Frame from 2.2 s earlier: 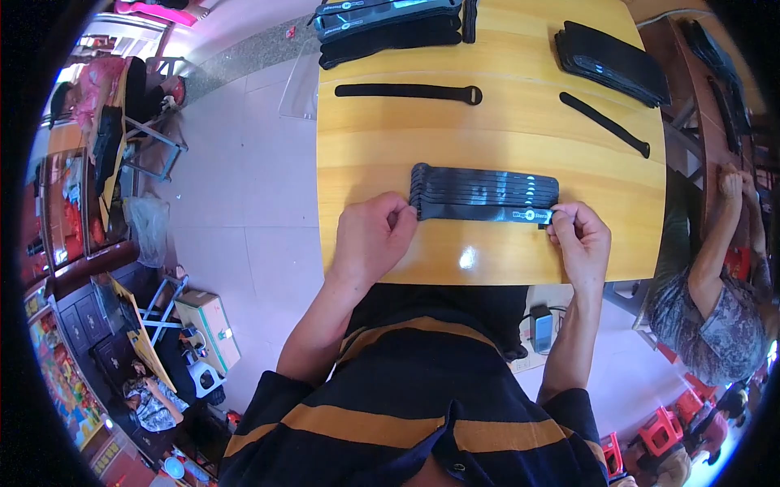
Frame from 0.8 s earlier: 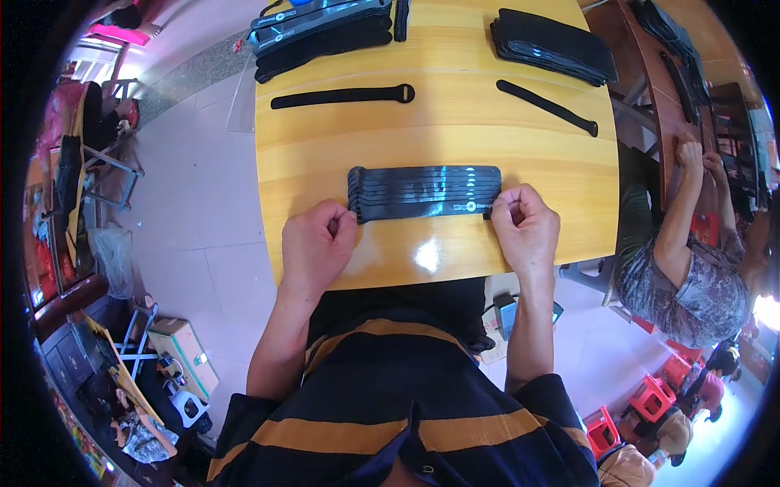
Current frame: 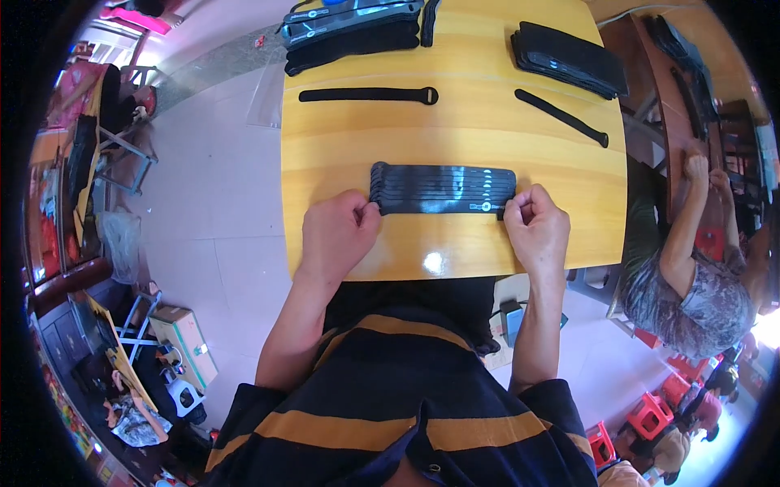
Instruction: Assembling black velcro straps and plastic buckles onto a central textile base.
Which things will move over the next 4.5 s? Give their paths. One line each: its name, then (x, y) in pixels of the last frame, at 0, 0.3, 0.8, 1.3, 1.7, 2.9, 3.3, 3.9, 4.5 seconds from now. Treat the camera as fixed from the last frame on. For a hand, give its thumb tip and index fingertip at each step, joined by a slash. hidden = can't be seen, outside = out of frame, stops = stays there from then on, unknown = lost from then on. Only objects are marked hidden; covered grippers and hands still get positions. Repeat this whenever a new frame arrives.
left hand: (372, 205)/(364, 215) (360, 194)/(351, 199) (444, 158)/(444, 146) (407, 145)/(403, 133) (404, 138)/(394, 126) (412, 216)/(375, 171) (371, 230)/(339, 190) (371, 263)/(338, 223) (357, 249)/(336, 217)
right hand: (514, 205)/(519, 209) (520, 192)/(533, 191) (454, 143)/(461, 114) (480, 129)/(483, 112) (506, 121)/(511, 102) (390, 106)/(391, 74) (423, 129)/(434, 95) (494, 104)/(500, 80) (500, 98)/(507, 78)

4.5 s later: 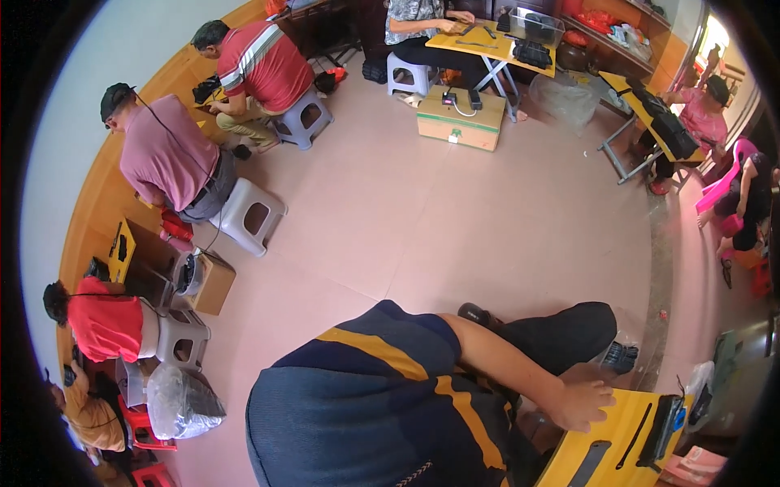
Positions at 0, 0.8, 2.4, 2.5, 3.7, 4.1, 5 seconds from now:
black velcro strap with buckle: (635, 436) (635, 436) (631, 435) (629, 433) hidden (597, 468) (572, 469)
left hand: (586, 432)/(601, 420) (575, 390)/(574, 384) (645, 405)/(654, 395) (647, 402)/(653, 387) (612, 469)/(613, 464) (605, 436)/(610, 432) (588, 431)/(581, 429)
right hand: outside outside outside outside (603, 457)/(616, 457) (595, 478)/(597, 479) outside

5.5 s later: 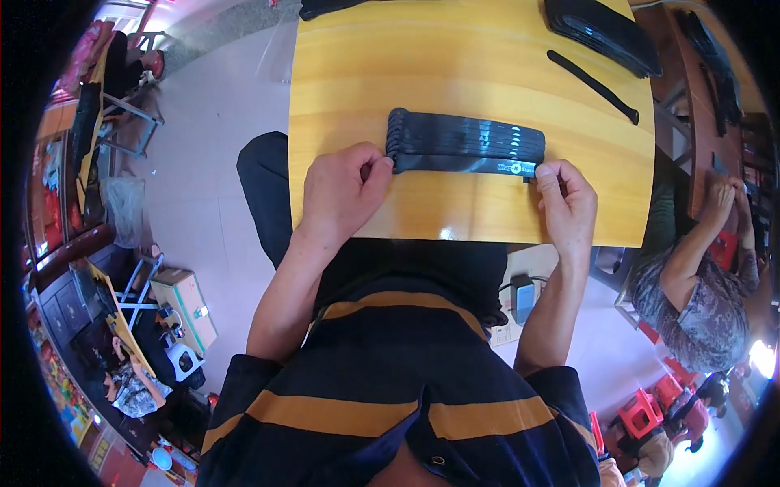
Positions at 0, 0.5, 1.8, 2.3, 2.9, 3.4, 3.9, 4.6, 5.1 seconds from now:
black velcro strap with buckle: (595, 84) (595, 84) (595, 84) (595, 84) (595, 84) (595, 84) (595, 84) (595, 84) (590, 103)
left hand: (386, 162)/(380, 171) (388, 163)/(378, 173) (388, 161)/(379, 171) (390, 158)/(380, 165) (459, 104)/(467, 84) (439, 95)/(425, 77) (444, 93)/(434, 75) (425, 98)/(419, 82) (406, 81)/(406, 79)
right hand: (541, 168)/(538, 178) (540, 169)/(538, 178) (537, 172)/(537, 178) (538, 167)/(542, 175) (486, 110)/(502, 77) (491, 101)/(497, 72) (485, 88)/(483, 54) (571, 122)/(584, 99) (579, 88)/(590, 88)

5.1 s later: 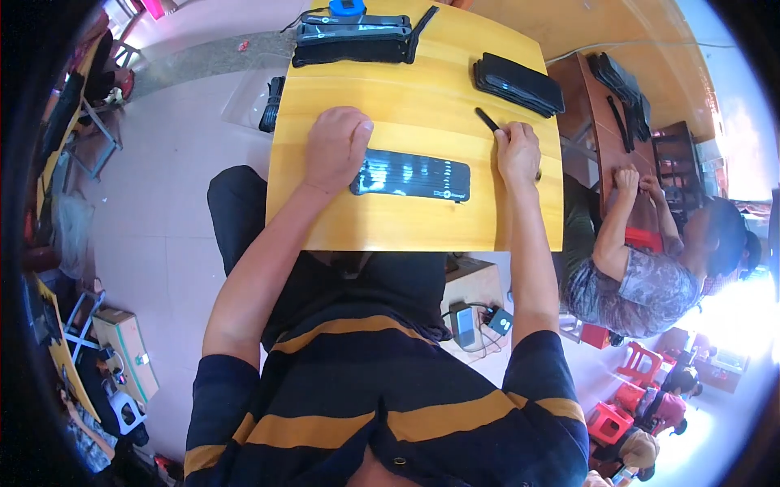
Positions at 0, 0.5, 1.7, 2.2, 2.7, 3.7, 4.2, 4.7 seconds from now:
black velcro strap with buckle: (506, 141) (513, 186) (464, 249) (448, 235) (437, 232) (413, 198) stops
left hand: (368, 124)/(366, 124) (370, 124)/(367, 124) (418, 263)/(422, 267) (386, 253)/(382, 254) (379, 245)/(375, 243) (348, 194)/(343, 199) stops
right hand: (497, 132)/(506, 130) (510, 183)/(512, 182) (465, 249)/(476, 237) (486, 234)/(487, 226) (478, 226)/(479, 217) (474, 202)/(470, 217) (471, 201)/(469, 211) (469, 199)/(469, 210)

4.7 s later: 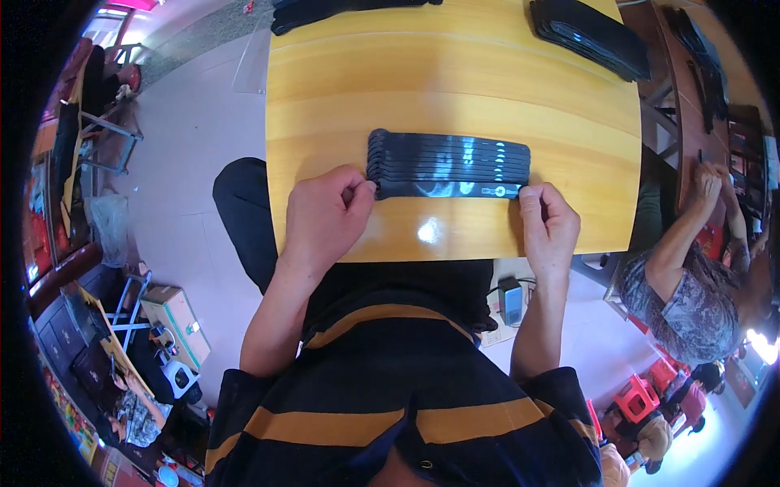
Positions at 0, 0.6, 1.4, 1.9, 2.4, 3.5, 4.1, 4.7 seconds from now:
left hand: (370, 187)/(362, 194) (369, 184)/(361, 192) (374, 178)/(366, 186) (377, 176)/(366, 183) (376, 175)/(365, 182) (429, 118)/(446, 90) (434, 124)/(430, 90) (493, 129)/(487, 87)
right hand: (528, 189)/(526, 200) (527, 188)/(526, 201) (527, 183)/(527, 189) (527, 180)/(527, 187) (526, 181)/(526, 190) (453, 124)/(476, 86) (478, 125)/(506, 91) (495, 128)/(513, 91)

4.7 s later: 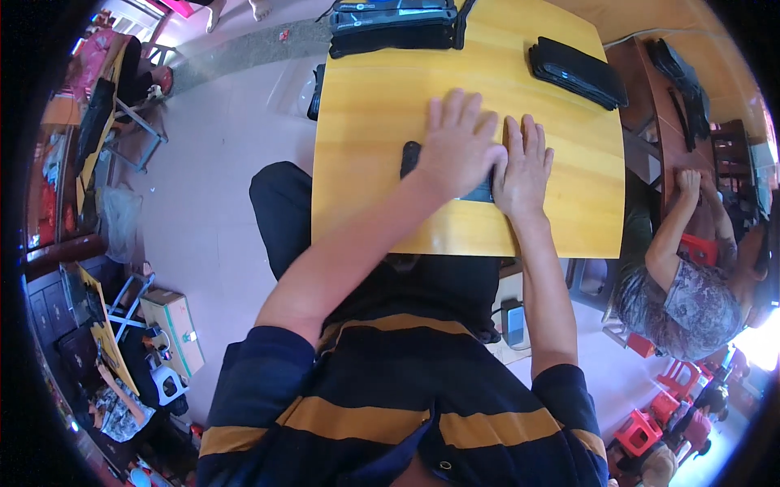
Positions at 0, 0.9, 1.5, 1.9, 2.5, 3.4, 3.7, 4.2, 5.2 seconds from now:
left hand: (497, 149)/(493, 115) (388, 187)/(398, 178) (389, 193)/(399, 182) (388, 195)/(401, 182) (389, 197)/(401, 183) (387, 196)/(402, 184) (389, 194)/(404, 179) (388, 186)/(402, 165) (394, 189)/(402, 166)

